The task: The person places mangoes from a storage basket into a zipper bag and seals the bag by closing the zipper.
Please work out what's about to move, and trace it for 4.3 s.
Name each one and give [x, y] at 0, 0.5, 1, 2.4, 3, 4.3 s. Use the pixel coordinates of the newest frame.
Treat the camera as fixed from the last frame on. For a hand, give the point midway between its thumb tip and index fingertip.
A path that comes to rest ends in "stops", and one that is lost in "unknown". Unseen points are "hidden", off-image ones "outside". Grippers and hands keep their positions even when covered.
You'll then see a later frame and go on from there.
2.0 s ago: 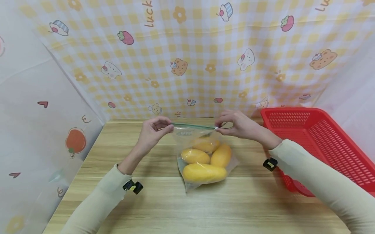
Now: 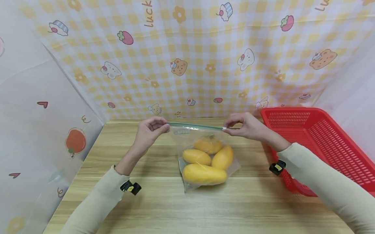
right hand: [222, 131] [224, 132] [226, 133] [229, 133] [236, 132] [241, 133]

